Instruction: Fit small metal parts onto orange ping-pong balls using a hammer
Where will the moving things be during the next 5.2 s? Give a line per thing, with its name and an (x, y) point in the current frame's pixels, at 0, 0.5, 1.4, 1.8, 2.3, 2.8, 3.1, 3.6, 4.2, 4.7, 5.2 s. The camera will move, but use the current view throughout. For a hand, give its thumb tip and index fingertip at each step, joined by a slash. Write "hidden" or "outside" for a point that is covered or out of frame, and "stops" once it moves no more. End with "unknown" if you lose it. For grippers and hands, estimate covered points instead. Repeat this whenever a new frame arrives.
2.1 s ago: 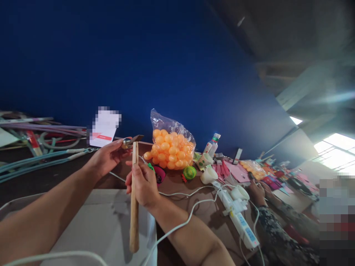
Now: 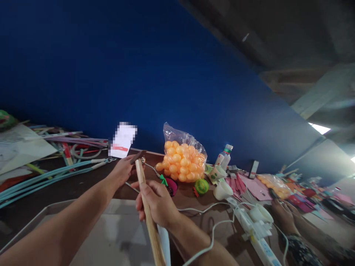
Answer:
wooden-handled hammer: (148, 208) (132, 227) (101, 263) stops

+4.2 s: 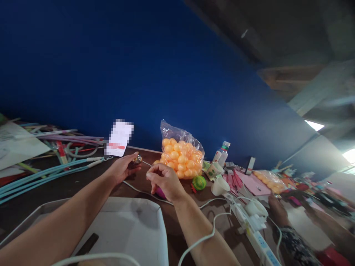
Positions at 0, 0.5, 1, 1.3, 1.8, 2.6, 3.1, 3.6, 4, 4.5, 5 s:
small shiny metal cylinder assembly: (138, 159) (140, 153) (140, 154) (140, 153) (140, 152) stops
right hand: (147, 174)/(149, 175) (150, 166)/(151, 167) (147, 155)/(148, 158) (145, 148)/(147, 148) (143, 153)/(145, 153) stops

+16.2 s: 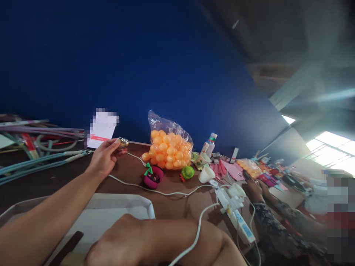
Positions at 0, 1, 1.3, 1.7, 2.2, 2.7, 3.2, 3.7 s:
wooden-handled hammer: (75, 259) (142, 193) (141, 193) (140, 193) (139, 193) (138, 195) stops
left hand: (122, 140)/(121, 141) (128, 145)/(127, 145) stops
right hand: outside (136, 167)/(131, 166) (136, 167)/(132, 166) (135, 168)/(131, 167) (137, 167)/(132, 163) (133, 169)/(129, 167) stops

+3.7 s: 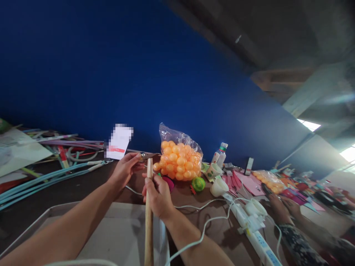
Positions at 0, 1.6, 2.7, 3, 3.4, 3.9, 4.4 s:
wooden-handled hammer: (149, 207) (148, 207) (132, 244) outside (91, 260) stops
small shiny metal cylinder assembly: (142, 155) (143, 156) (135, 153) (136, 154) (137, 156) stops
left hand: (143, 156)/(140, 156) (142, 156)/(141, 156) (131, 152)/(133, 153) (132, 152)/(135, 153) (133, 154)/(135, 154) (135, 155)/(136, 155) (136, 155)/(137, 156)
right hand: (146, 178)/(142, 177) (147, 178)/(142, 176) (113, 247)/(121, 239) outside (154, 186)/(151, 185) (167, 185)/(165, 188) (167, 186)/(164, 189)

